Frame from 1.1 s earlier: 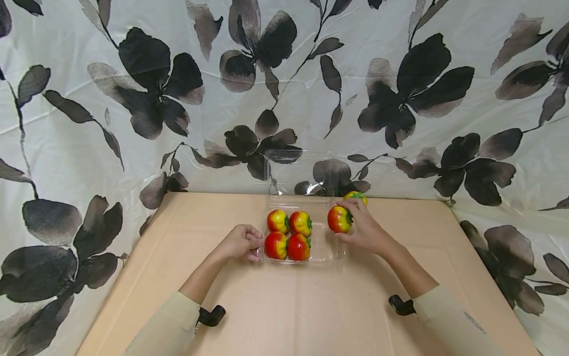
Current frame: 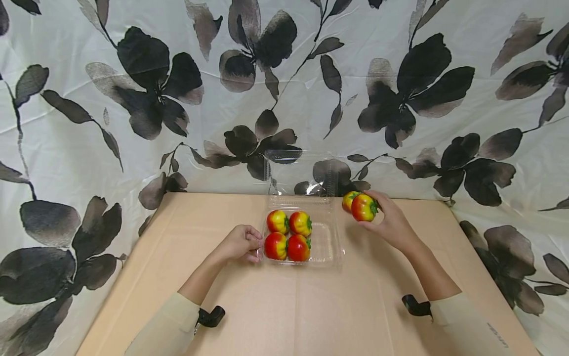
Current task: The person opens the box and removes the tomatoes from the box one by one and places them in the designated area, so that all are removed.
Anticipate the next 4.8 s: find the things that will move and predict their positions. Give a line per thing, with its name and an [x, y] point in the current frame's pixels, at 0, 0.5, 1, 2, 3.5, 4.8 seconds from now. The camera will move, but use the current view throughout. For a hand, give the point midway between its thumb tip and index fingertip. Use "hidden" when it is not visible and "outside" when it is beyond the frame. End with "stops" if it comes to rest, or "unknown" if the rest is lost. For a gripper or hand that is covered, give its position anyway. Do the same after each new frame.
red and yellow tomato: [364, 208] [376, 205] [384, 202] [386, 199] [381, 202] [382, 204]
right hand: [361, 208] [372, 205] [383, 200] [384, 197] [381, 201] [385, 198]

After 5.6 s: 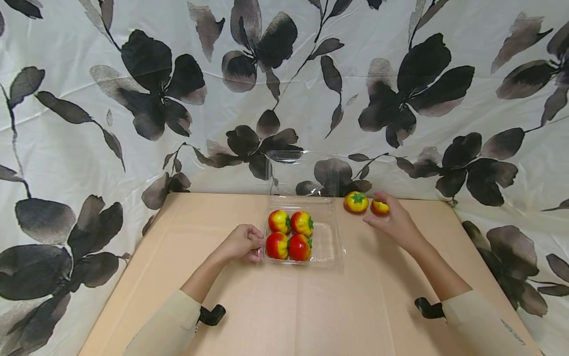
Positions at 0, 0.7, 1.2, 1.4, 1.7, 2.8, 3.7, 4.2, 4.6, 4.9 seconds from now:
red and yellow tomato: [300, 248] [300, 248] [300, 248] [300, 248] [300, 248] [300, 248] [301, 247] [305, 246] [312, 243] [321, 241]
right hand: [369, 206] [338, 224] [317, 237] [312, 240] [305, 244] [295, 248] [298, 246] [301, 246] [307, 242] [317, 240]

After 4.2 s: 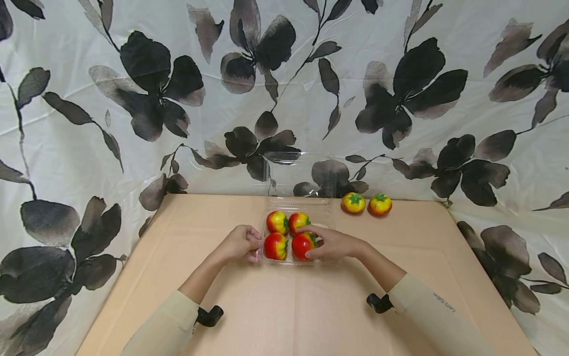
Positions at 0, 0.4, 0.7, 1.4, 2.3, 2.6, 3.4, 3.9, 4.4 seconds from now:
red and yellow tomato: [303, 246] [310, 243] [319, 241] [349, 226] [387, 210] [395, 205] [408, 201] stops
right hand: [299, 246] [305, 242] [315, 240] [345, 225] [384, 208] [392, 204] [410, 200] [413, 203] [413, 204]

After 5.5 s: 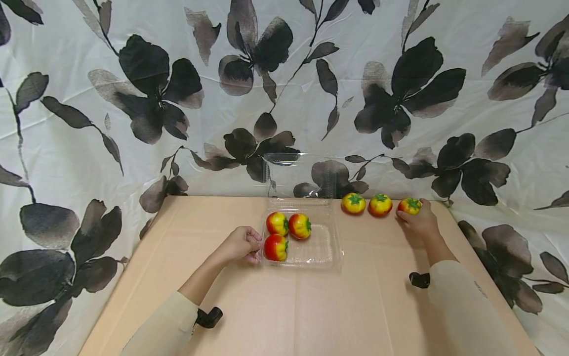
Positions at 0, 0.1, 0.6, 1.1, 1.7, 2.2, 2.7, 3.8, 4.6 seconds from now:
right hand: [414, 206] [414, 206] [414, 207] [416, 209] [411, 199] [389, 198] [352, 211] [303, 223] [294, 222]

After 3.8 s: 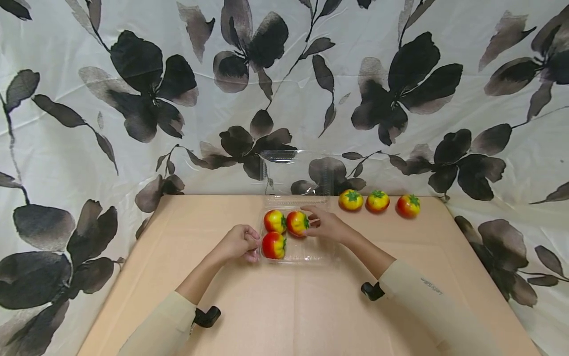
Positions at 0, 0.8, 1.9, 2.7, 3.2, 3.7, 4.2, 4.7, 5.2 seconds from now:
red and yellow tomato: [297, 223] [297, 223] [309, 216] [341, 210] [359, 211] [360, 217] [357, 224] stops
right hand: [300, 220] [292, 220] [302, 216] [336, 209] [355, 211] [357, 219] stops

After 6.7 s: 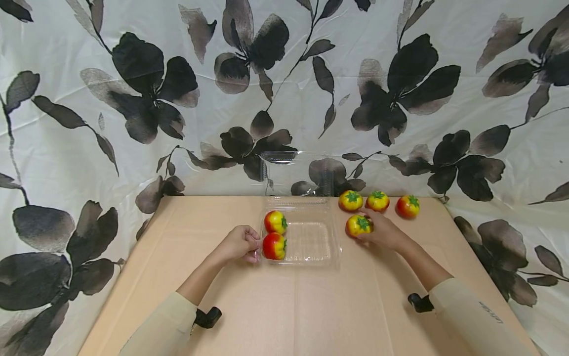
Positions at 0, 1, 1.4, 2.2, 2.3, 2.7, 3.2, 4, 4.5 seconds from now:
red and yellow tomato: [274, 246] [274, 246] [274, 246] [274, 246] [274, 246] [274, 246] [274, 246] [282, 243] [292, 240]
right hand: [357, 223] [326, 218] [304, 228] [278, 242] [275, 243] [270, 244] [269, 245] [275, 242] [287, 240]

